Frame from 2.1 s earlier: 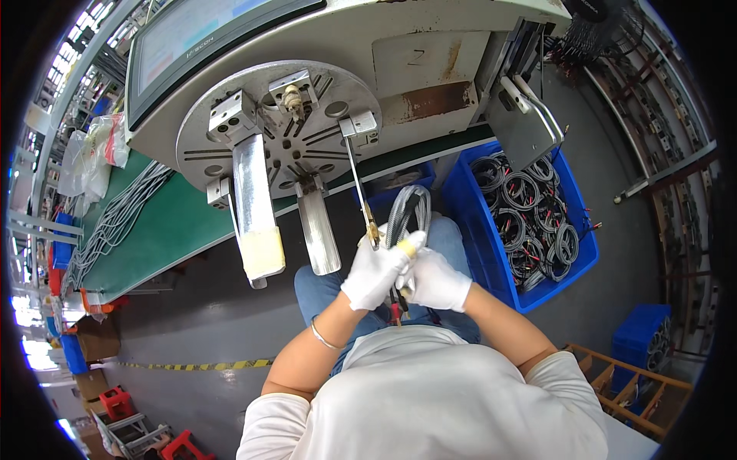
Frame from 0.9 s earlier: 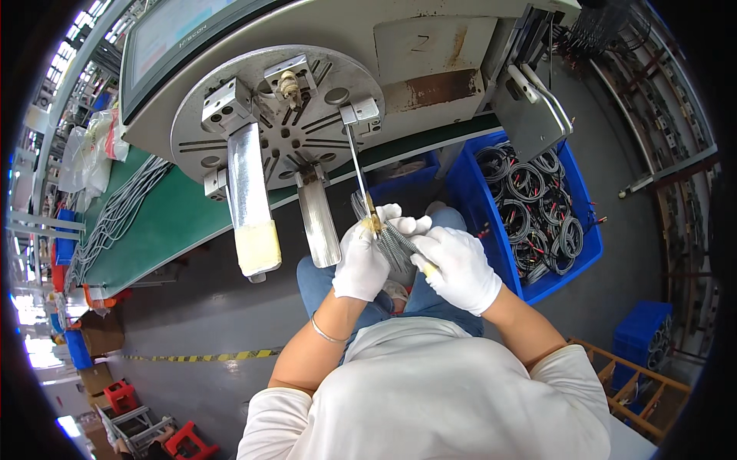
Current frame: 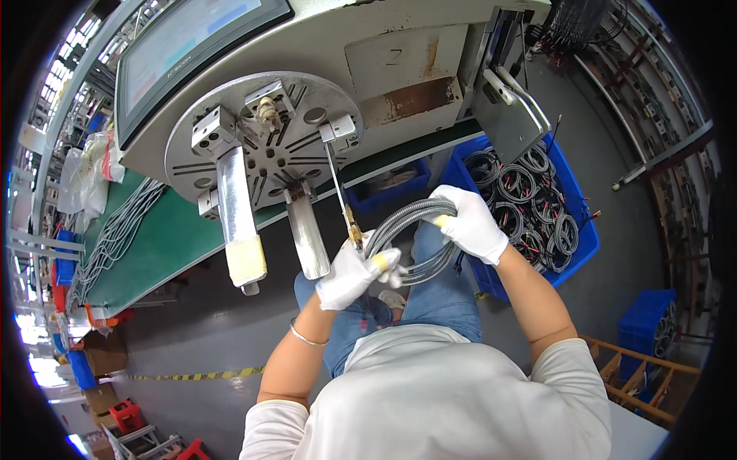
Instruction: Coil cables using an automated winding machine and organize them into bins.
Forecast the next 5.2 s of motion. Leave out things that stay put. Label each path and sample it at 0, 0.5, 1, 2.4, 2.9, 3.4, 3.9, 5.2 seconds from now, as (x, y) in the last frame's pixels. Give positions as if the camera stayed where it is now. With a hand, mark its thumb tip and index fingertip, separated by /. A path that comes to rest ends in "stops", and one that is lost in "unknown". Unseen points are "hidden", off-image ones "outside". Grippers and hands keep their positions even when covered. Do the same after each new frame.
gray metal-sheathed cable with red and black leads: (412, 239) (438, 234) (458, 226) (530, 48) (499, 45) (501, 41) (504, 234) hidden
left hand: (400, 249)/(396, 253) (437, 261)/(427, 268) (463, 248)/(450, 252) (527, 91)/(516, 100) (487, 66)/(485, 70) (488, 62)/(485, 68) (496, 231)/(489, 228) (178, 257)/(167, 253)
right hand: (433, 228)/(428, 216) (438, 200)/(434, 190) (468, 204)/(459, 181) (560, 65)/(546, 80) (504, 46)/(499, 53) (508, 46)/(508, 51) (518, 237)/(525, 220) (488, 283)/(491, 280)

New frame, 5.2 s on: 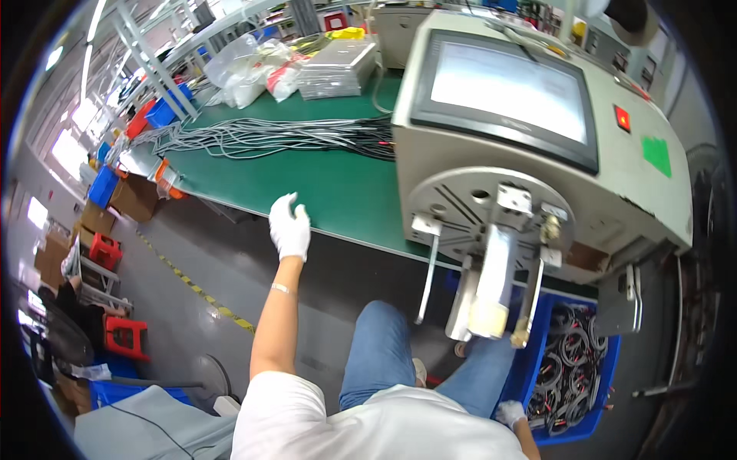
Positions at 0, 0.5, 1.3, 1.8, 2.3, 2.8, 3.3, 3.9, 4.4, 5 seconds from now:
gray metal-sheathed cable with red and black leads: hidden hidden hidden hidden hidden (281, 139) (259, 118) (300, 214) (280, 229) (362, 209)
left hand: (300, 209)/(293, 197) (329, 151)/(320, 131) (323, 155)/(320, 135) (325, 134)/(320, 146) (326, 144)/(325, 143) (309, 136)/(306, 139) (349, 1)/(340, 5) (529, 327)/(525, 303) (447, 339)/(465, 329) (474, 305)/(504, 306)
right hand: (496, 408)/(500, 408) (512, 433)/(515, 429) (513, 428)/(512, 430) (522, 410)/(522, 410) (528, 395)/(528, 395) (534, 359)/(533, 358) (541, 320)/(537, 316) (563, 313)/(559, 308) (620, 348)/(617, 337) (643, 344)/(639, 326)

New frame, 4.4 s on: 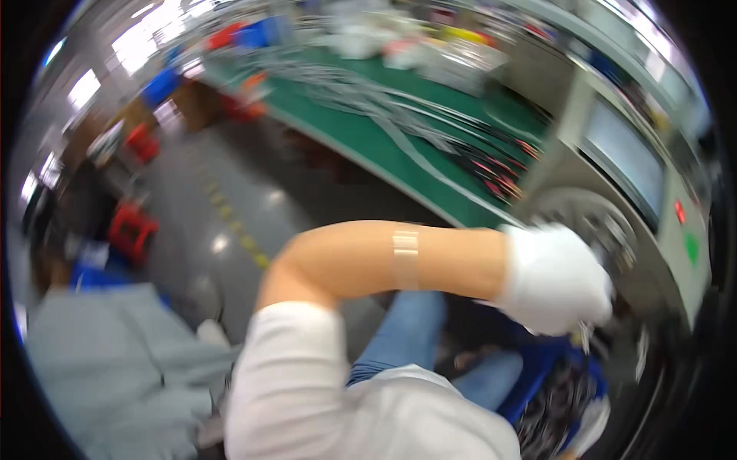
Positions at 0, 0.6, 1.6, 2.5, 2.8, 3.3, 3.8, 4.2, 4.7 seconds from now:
gray metal-sheathed cable with red and black leads: (443, 181) (556, 196) (514, 234) (491, 229) (522, 227) (566, 265) (561, 276) (560, 279) (569, 282)
left hand: (559, 318)/(567, 315) (577, 299)/(594, 306) (459, 228)/(463, 223) (450, 230)/(457, 224) (482, 226)/(497, 216) (469, 245)/(490, 232) (474, 252)/(496, 243) (483, 260)/(504, 249) (534, 299)/(540, 215)
right hand: (608, 404)/(607, 396) (645, 385)/(645, 372) (608, 283)/(615, 285) (621, 301)/(623, 297) (640, 335)/(636, 334) (642, 363)/(637, 361) (643, 372)/(638, 369) (641, 372)/(636, 371) (608, 332)/(625, 316)

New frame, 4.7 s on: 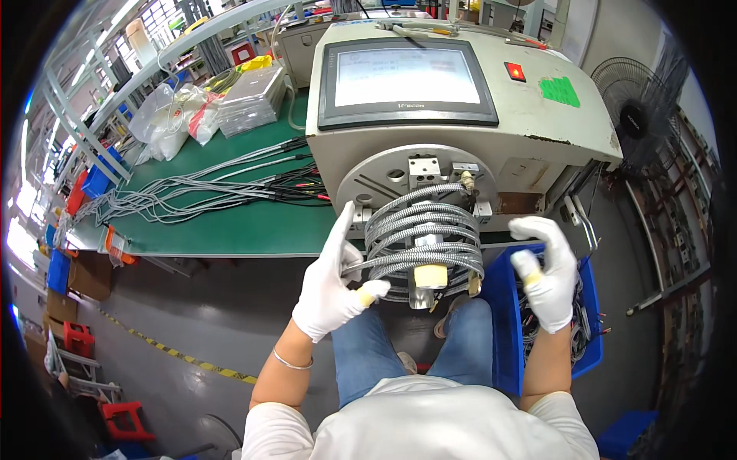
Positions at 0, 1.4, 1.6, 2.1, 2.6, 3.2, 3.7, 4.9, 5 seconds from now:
gray metal-sheathed cable with red and black leads: (423, 245) (454, 339) (470, 329) (493, 337) (494, 345) (498, 328) (493, 323) (481, 316) (481, 316)
left hand: (393, 290)/(345, 209) (447, 308)/(440, 309) (465, 331)/(459, 332) (473, 321)/(473, 319) (495, 324)/(494, 326) (470, 325)/(470, 331) (469, 327)/(466, 326) (463, 326)/(462, 324) (462, 326)/(462, 324)
right hand: (509, 255)/(520, 222) (458, 346)/(465, 343) (474, 323)/(483, 315) (509, 299)/(503, 280) (485, 343)/(481, 307) unknown

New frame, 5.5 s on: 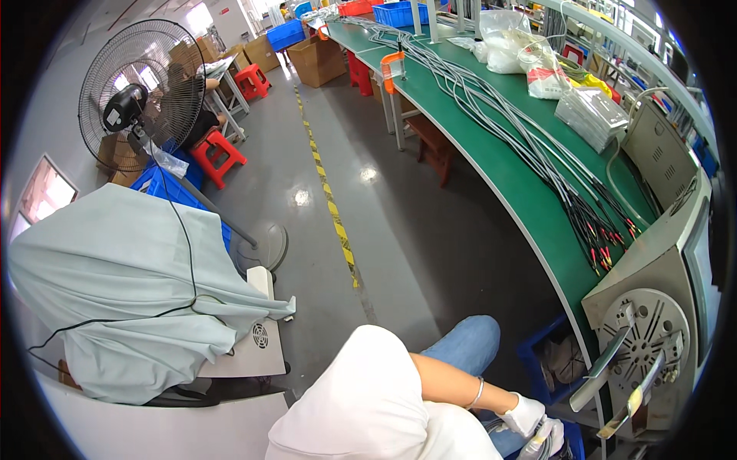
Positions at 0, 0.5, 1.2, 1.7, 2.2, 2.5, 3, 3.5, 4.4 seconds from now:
gray metal-sheathed cable with red and black leads: (539, 443) (537, 441) (542, 443) outside hidden hidden hidden outside (567, 457)
left hand: (524, 435)/(522, 433) (525, 434)/(522, 431) (532, 433)/(528, 431) outside unknown

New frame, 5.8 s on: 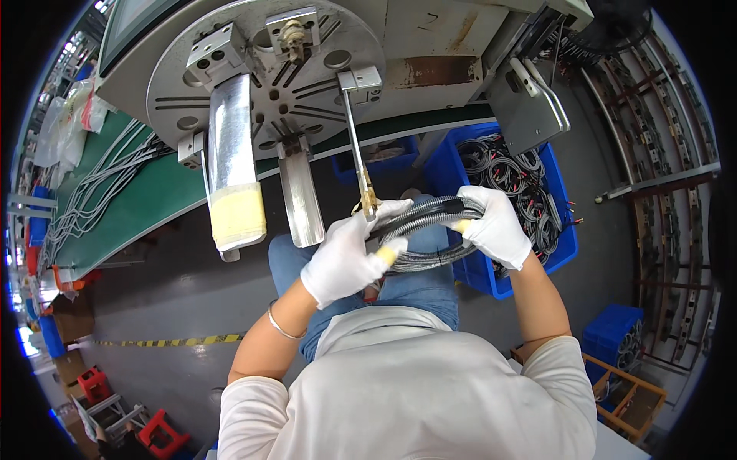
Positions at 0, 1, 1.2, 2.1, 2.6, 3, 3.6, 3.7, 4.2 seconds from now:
gray metal-sheathed cable with red and black leads: (424, 232) (427, 231) (427, 236) (420, 249) (418, 256) (421, 258) (418, 255) (417, 246) (427, 247)
left hand: (405, 243)/(400, 208) (408, 265)/(404, 254) (415, 273)/(412, 263) (417, 271)/(403, 252) (414, 274)/(395, 257) (422, 283)/(401, 266) (414, 286)/(410, 276) (412, 267)/(406, 263) (432, 267)/(424, 270)
right hand: (440, 222)/(453, 219) (458, 213)/(459, 210) (455, 214)/(455, 213) (438, 250)/(443, 235) (445, 249)/(434, 223) (435, 273)/(424, 237) (436, 249)/(446, 242) (431, 236)/(440, 229) (440, 237)/(423, 216)

